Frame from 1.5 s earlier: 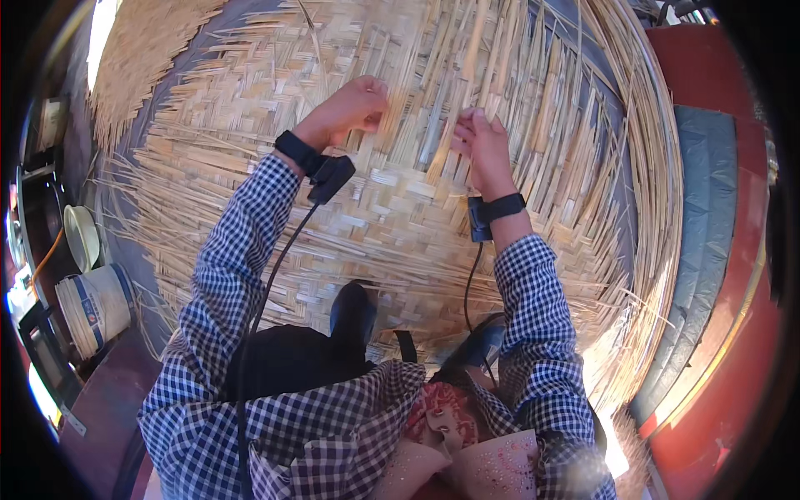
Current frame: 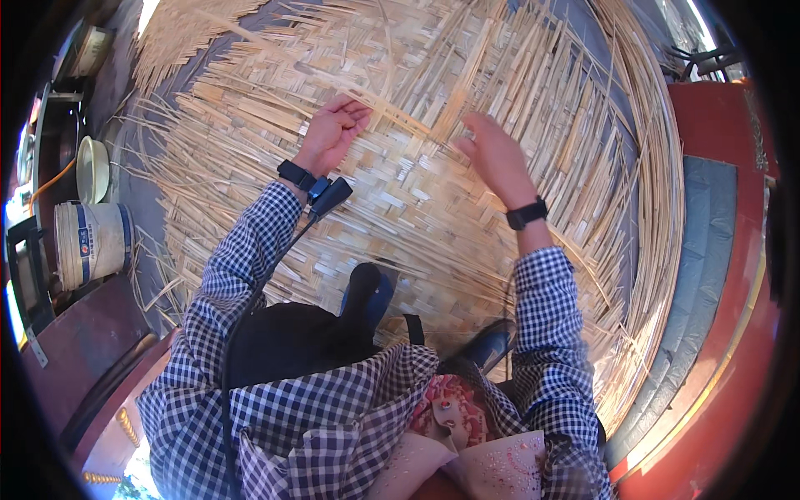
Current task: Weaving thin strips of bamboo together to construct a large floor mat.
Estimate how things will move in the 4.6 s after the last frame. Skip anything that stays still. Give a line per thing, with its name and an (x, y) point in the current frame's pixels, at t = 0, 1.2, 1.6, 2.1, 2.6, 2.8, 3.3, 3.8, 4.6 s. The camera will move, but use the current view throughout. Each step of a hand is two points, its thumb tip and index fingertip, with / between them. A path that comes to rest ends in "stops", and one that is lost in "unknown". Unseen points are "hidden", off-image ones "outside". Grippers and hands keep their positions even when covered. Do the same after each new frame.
thin bamboo strip: (381, 107) (430, 142) (440, 143) (444, 153) (437, 152) (499, 181) (532, 214) (606, 231) (607, 229)
left hand: (357, 110)/(360, 102) (370, 109)/(373, 99) (385, 107)/(384, 105) (390, 111)/(390, 112) (368, 113)/(369, 110) (351, 96)/(357, 78) (315, 77)/(323, 63) (644, 246)/(663, 238) (634, 118)/(633, 103)
right hand: (461, 140)/(469, 136) (502, 155)/(500, 144) (510, 181)/(517, 181) (515, 183)/(520, 188) (497, 178)/(506, 181) (559, 194)/(558, 212) (595, 280)/(599, 272) (651, 287)/(656, 293) (612, 389)/(612, 389)

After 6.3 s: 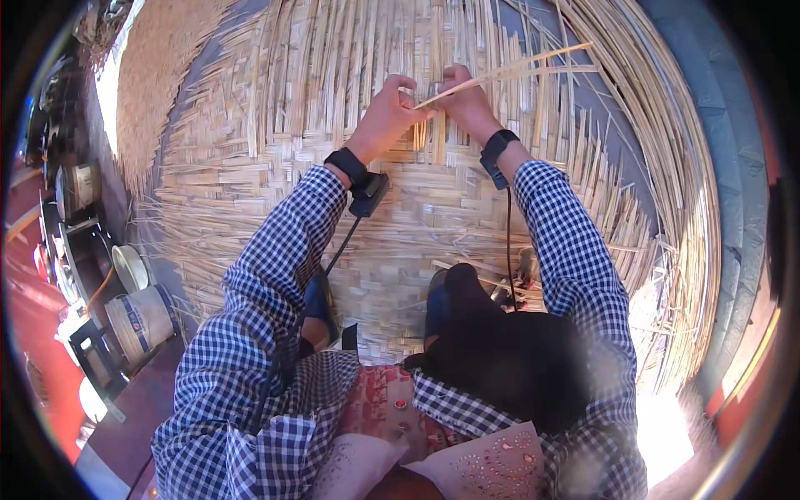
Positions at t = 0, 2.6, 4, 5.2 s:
thin bamboo strip: (500, 72) (469, 92) (530, 156) (509, 151)
left hand: (426, 110)/(413, 100) (448, 129)/(447, 116) (498, 157)/(500, 149) (424, 164)/(440, 133)
right hand: (434, 98)/(447, 79) (494, 103)/(481, 88) (578, 135)/(576, 141) (558, 160)/(558, 154)

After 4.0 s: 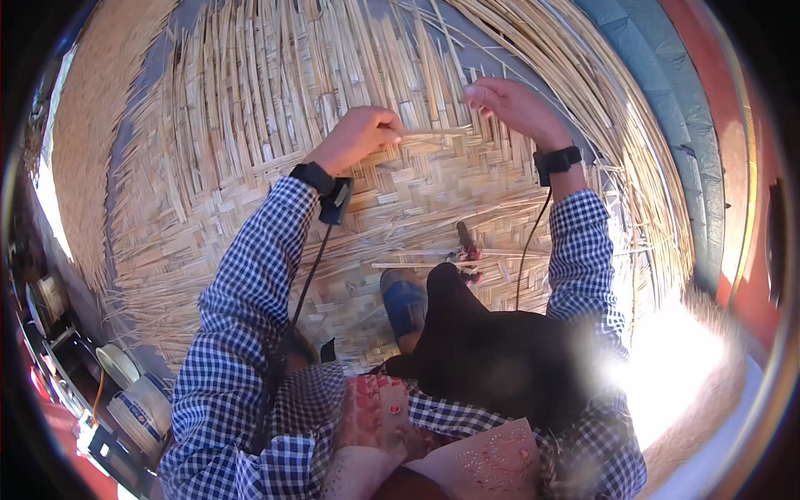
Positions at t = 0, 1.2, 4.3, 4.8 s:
thin bamboo strip: (431, 131) (411, 134) hidden hidden
long bamboo strip: (494, 261) (494, 261) (494, 261) (515, 247)
left hand: (400, 144)/(401, 135) (336, 174)/(341, 141) unknown
right hand: (468, 93)/(471, 101) (463, 125)/(462, 120) (531, 193)/(534, 173) (531, 249)/(529, 261)

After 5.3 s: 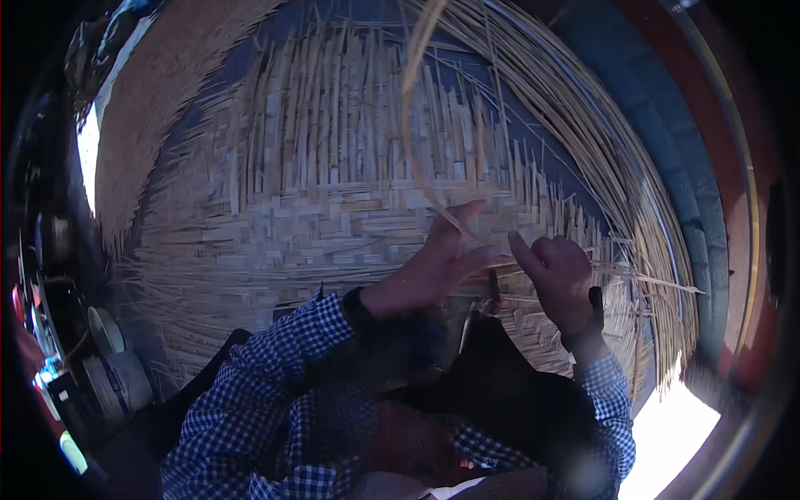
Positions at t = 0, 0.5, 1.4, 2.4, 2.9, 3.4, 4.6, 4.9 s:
long bamboo strip: (419, 169) (290, 197) (335, 190) (349, 197) (346, 194) (341, 179) (489, 121) (485, 128)
left hand: (484, 245)/(480, 218) (355, 205)/(354, 199) (382, 206)/(378, 207) (340, 186)/(336, 181) (344, 186)/(338, 184) (343, 182)/(337, 171) (360, 132)/(358, 134) (361, 136)/(360, 137)
right hand: (535, 261)/(517, 240) (408, 217)/(409, 215) (420, 225)/(419, 221) (430, 247)/(429, 248) (443, 233)/(445, 227) (434, 237)/(438, 234) (484, 189)/(475, 186) (492, 187)/(483, 184)

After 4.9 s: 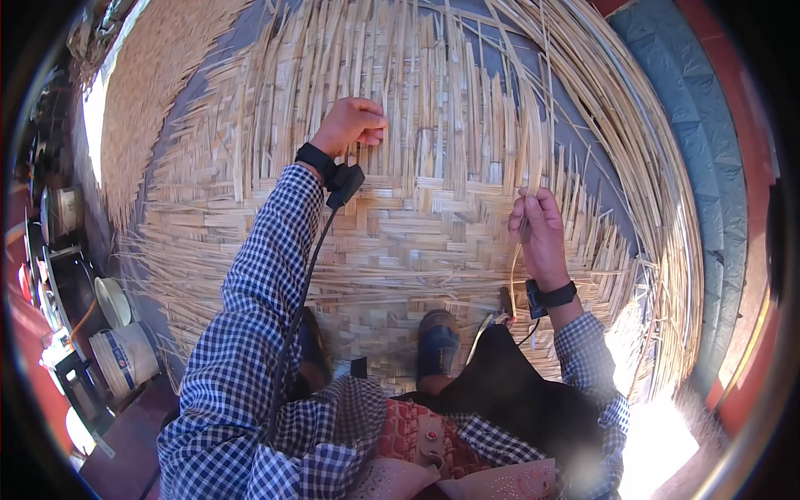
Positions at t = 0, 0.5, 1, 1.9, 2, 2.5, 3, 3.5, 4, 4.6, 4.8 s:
long bamboo strip: (534, 131) (520, 133) (488, 103) (375, 164) (378, 165) (412, 159) (408, 151) (351, 171) (397, 153) (381, 176) (388, 170)
left hand: (388, 119)/(386, 120) (395, 121)/(387, 125) (389, 148)/(387, 139) (442, 177)/(448, 156) (460, 180)/(467, 161) (449, 165)/(448, 158) (432, 141)/(432, 136) (444, 156)/(443, 141) (410, 142)/(417, 125) (413, 212)/(418, 171) (467, 197)/(474, 157)
right hand: (532, 200)/(523, 194) (522, 205)/(511, 198) (489, 145)/(485, 136) (487, 203)/(479, 201) (502, 196)/(491, 193) (471, 142)/(473, 124) (444, 124)/(449, 121) (482, 161)/(480, 141) (483, 156)/(490, 163) (472, 181)/(485, 177) (524, 174)/(530, 170)

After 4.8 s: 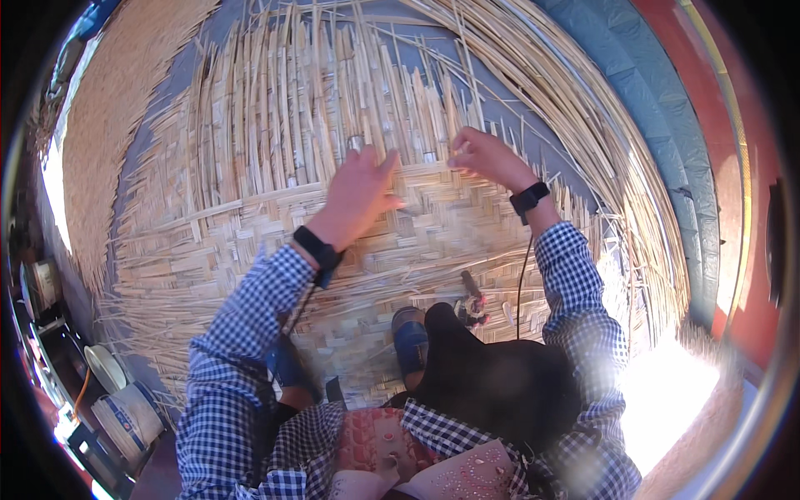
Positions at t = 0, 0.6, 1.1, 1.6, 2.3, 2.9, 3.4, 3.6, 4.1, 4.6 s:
long bamboo strip: (325, 187) (319, 191) (332, 183) (359, 181) (355, 191) (240, 199) (240, 199) (240, 199) (228, 200) (228, 135)
wide bamboo strip: hidden hidden hidden hidden hidden hidden (321, 65) (338, 61) (384, 42) (328, 95)
left hand: (399, 194)/(397, 154) (387, 136)/(402, 149) (343, 199)/(337, 169) (347, 210)/(359, 180) (459, 159)/(458, 159) (300, 249)/(312, 234) (147, 331)/(147, 311) (215, 268)/(221, 259) (240, 199)/(242, 189) (276, 154)/(284, 144)
right hand: (449, 158)/(455, 153) (421, 144)/(426, 139) (461, 158)/(471, 154) (474, 162)/(479, 164) (473, 155)/(467, 131) (468, 128)/(479, 106) (324, 158)/(312, 154) (340, 165)/(326, 160) (338, 172)/(335, 163) (414, 170)/(416, 143)

